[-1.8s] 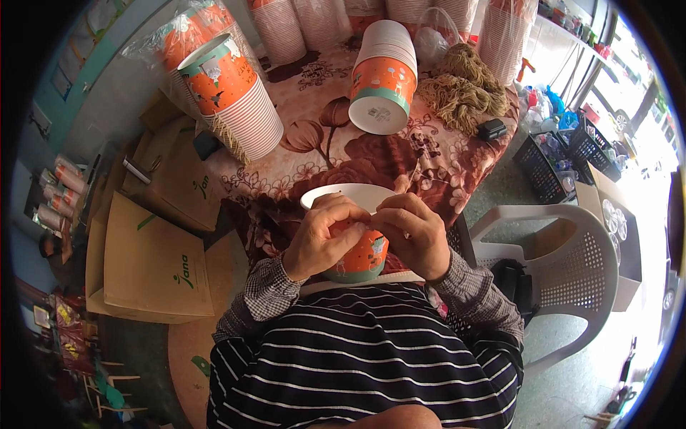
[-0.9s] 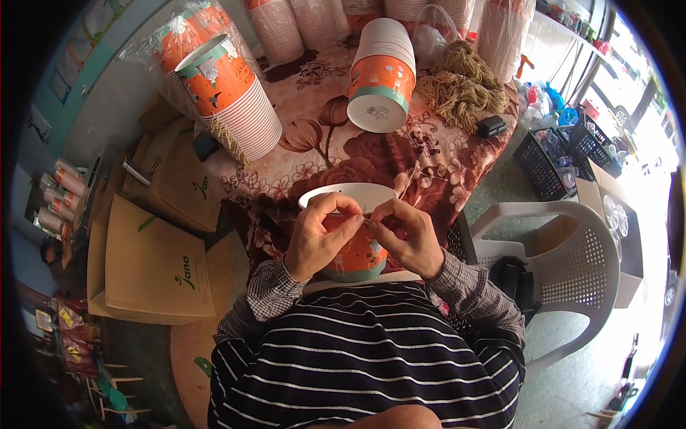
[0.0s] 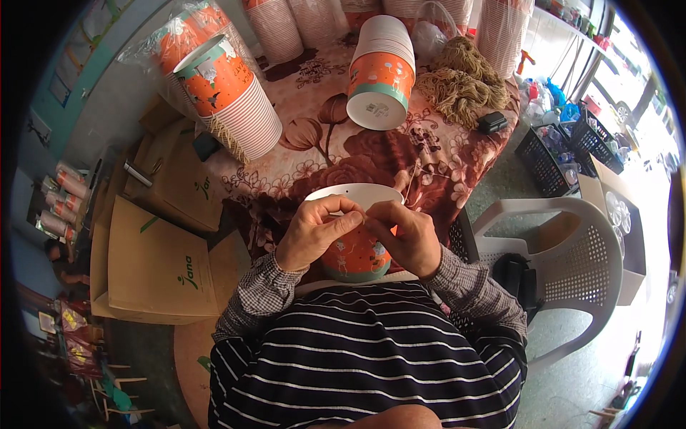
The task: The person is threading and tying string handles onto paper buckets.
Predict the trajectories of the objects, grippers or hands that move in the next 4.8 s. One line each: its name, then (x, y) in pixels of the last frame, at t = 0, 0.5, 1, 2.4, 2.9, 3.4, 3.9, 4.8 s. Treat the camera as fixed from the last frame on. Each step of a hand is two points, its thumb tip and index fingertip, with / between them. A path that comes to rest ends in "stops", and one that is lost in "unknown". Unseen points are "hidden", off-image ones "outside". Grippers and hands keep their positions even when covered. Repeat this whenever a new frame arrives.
piece of tan string: (364, 217) (366, 219) (365, 218) hidden (382, 223) (385, 220) (382, 228) (408, 217)
left hand: (359, 215)/(364, 217) (363, 220)/(366, 215) (358, 215)/(358, 212) (363, 225)/(367, 213) (363, 217)/(364, 209) (357, 216)/(355, 203) (355, 215)/(357, 209) (358, 220)/(356, 214)
right hand: (371, 225)/(373, 213) (375, 223)/(377, 214) (377, 223)/(377, 220) (380, 226)/(380, 223) (400, 233)/(399, 222) (421, 233)/(418, 223) (413, 241)/(410, 233) (472, 218)/(465, 212)

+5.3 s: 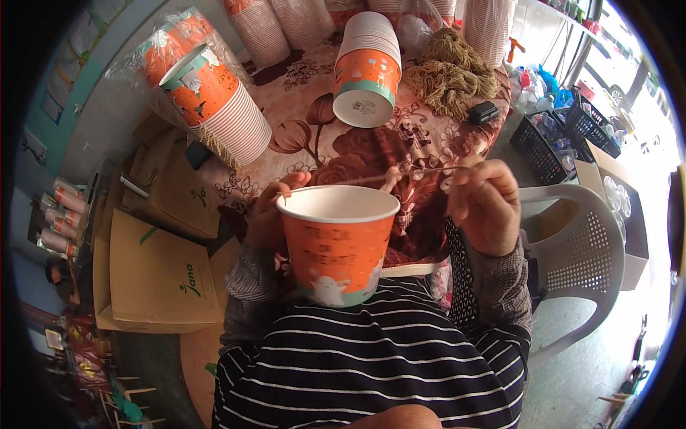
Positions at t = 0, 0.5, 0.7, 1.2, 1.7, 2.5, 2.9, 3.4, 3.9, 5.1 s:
orange Halloween paper bucket: (338, 245) (348, 228) (345, 227) (345, 229) (347, 229) (348, 228) (357, 231) (333, 234) (339, 234) (341, 237)
piece of tan string: (375, 178) (354, 202) (348, 206) (355, 214) (360, 225) (361, 222) (374, 190) (358, 205) (317, 195) (318, 197)
left hand: (288, 197)/(292, 197) (294, 205)/(300, 193) (370, 249)/(374, 227) (349, 244)/(348, 235) (335, 242)/(335, 237) (350, 242)/(346, 234) (329, 206)/(330, 202) (306, 208)/(309, 195) (333, 217)/(338, 206) (343, 227)/(341, 218)
right hand: (482, 180)/(475, 174) (413, 198)/(409, 200) (397, 212)/(396, 214) (386, 231)/(378, 210) (365, 243)/(367, 237) (368, 244)/(368, 232) (424, 159)/(424, 161) (374, 204)/(376, 204) (365, 230)/(366, 220) (373, 227)/(363, 212)

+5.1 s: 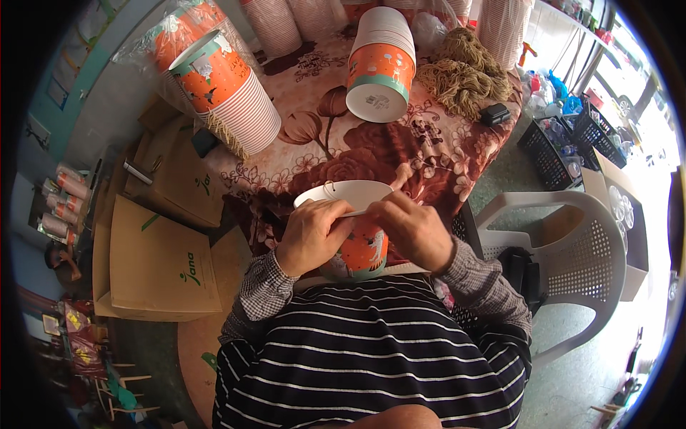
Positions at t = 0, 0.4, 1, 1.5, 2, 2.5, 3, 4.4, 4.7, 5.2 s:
piece of tan string: (330, 190) (354, 199) (362, 192) (362, 192) (364, 194) (360, 198) (356, 193) stops
left hand: (354, 221)/(352, 212) (354, 214)/(348, 203) (349, 190)/(342, 182) (367, 201)/(359, 187) (357, 198)/(357, 199) (358, 198)/(357, 198) (347, 199)/(350, 200) (351, 181)/(355, 183) (349, 183)/(349, 186) (351, 186)/(349, 182)
right hand: (385, 223)/(376, 208) (356, 185)/(353, 179) (363, 183)/(365, 168) (359, 185)/(367, 170) (384, 171)/(376, 164) (368, 193)/(363, 189) (377, 171)/(376, 170) (361, 185)/(356, 177) (360, 186)/(358, 182) (360, 187)/(361, 186)

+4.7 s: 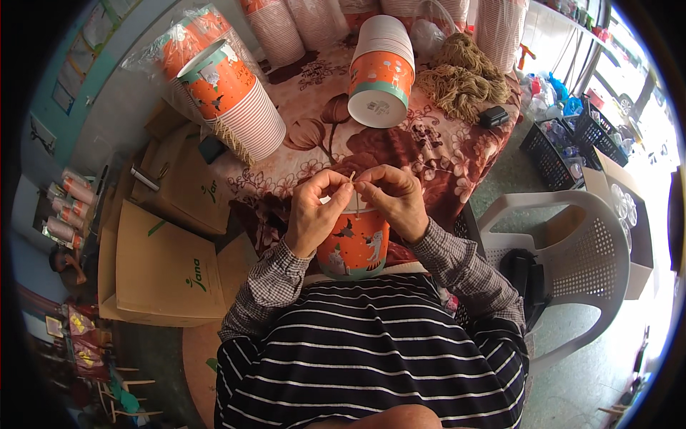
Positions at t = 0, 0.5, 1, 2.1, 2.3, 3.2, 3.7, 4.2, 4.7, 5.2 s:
right hand: (360, 186)/(359, 183) (361, 187)/(362, 187) (362, 187)/(361, 186) (358, 191)/(360, 175) (371, 175)/(364, 174) (362, 189)/(362, 176) (360, 190)/(361, 175) (358, 193)/(356, 181) (359, 192)/(356, 181) (371, 176)/(364, 173)

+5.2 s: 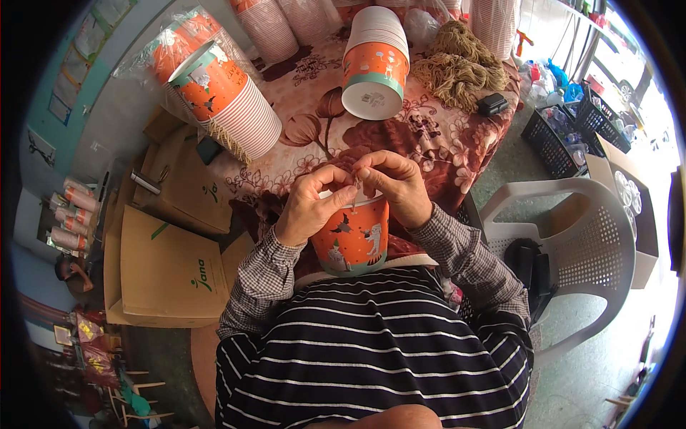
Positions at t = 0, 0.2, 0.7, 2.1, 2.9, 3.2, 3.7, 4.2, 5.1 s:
piece of tan string: (356, 188) (354, 188) (354, 188) (358, 180) (357, 196) (355, 188) (359, 167) (368, 191) (354, 198)
left hand: (356, 188)/(354, 186) (351, 188)/(350, 186) (351, 190)/(348, 190) (353, 188)/(351, 185) (362, 185)/(357, 185) (357, 179)/(352, 179) (353, 186)/(345, 188) (348, 196)/(342, 197) (351, 204)/(346, 196)
right hand: (365, 170)/(359, 167) (365, 168)/(359, 168) (367, 167)/(362, 170) (369, 163)/(366, 165) (368, 174)/(367, 167) (368, 183)/(362, 168) (386, 159)/(382, 148) (397, 184)/(392, 180) (369, 200)/(368, 192)

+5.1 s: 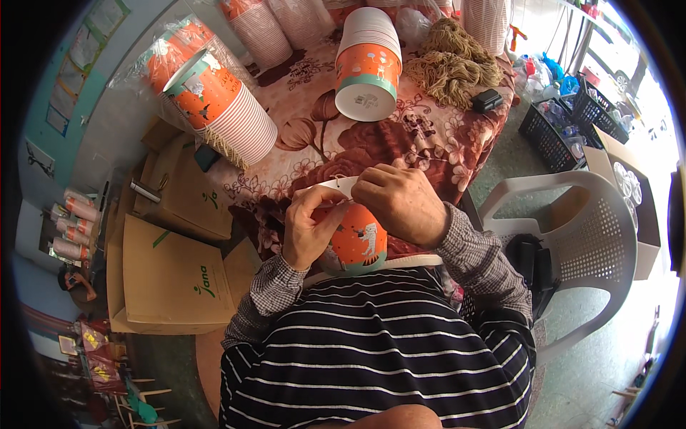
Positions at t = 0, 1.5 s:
orange Halloween paper bucket: (350, 227) (327, 220)
piece of tan string: (349, 201) (288, 230)
left hand: (347, 207)/(341, 199) (280, 233)/(278, 225)
right hand: (364, 202)/(363, 194) (405, 233)/(379, 221)

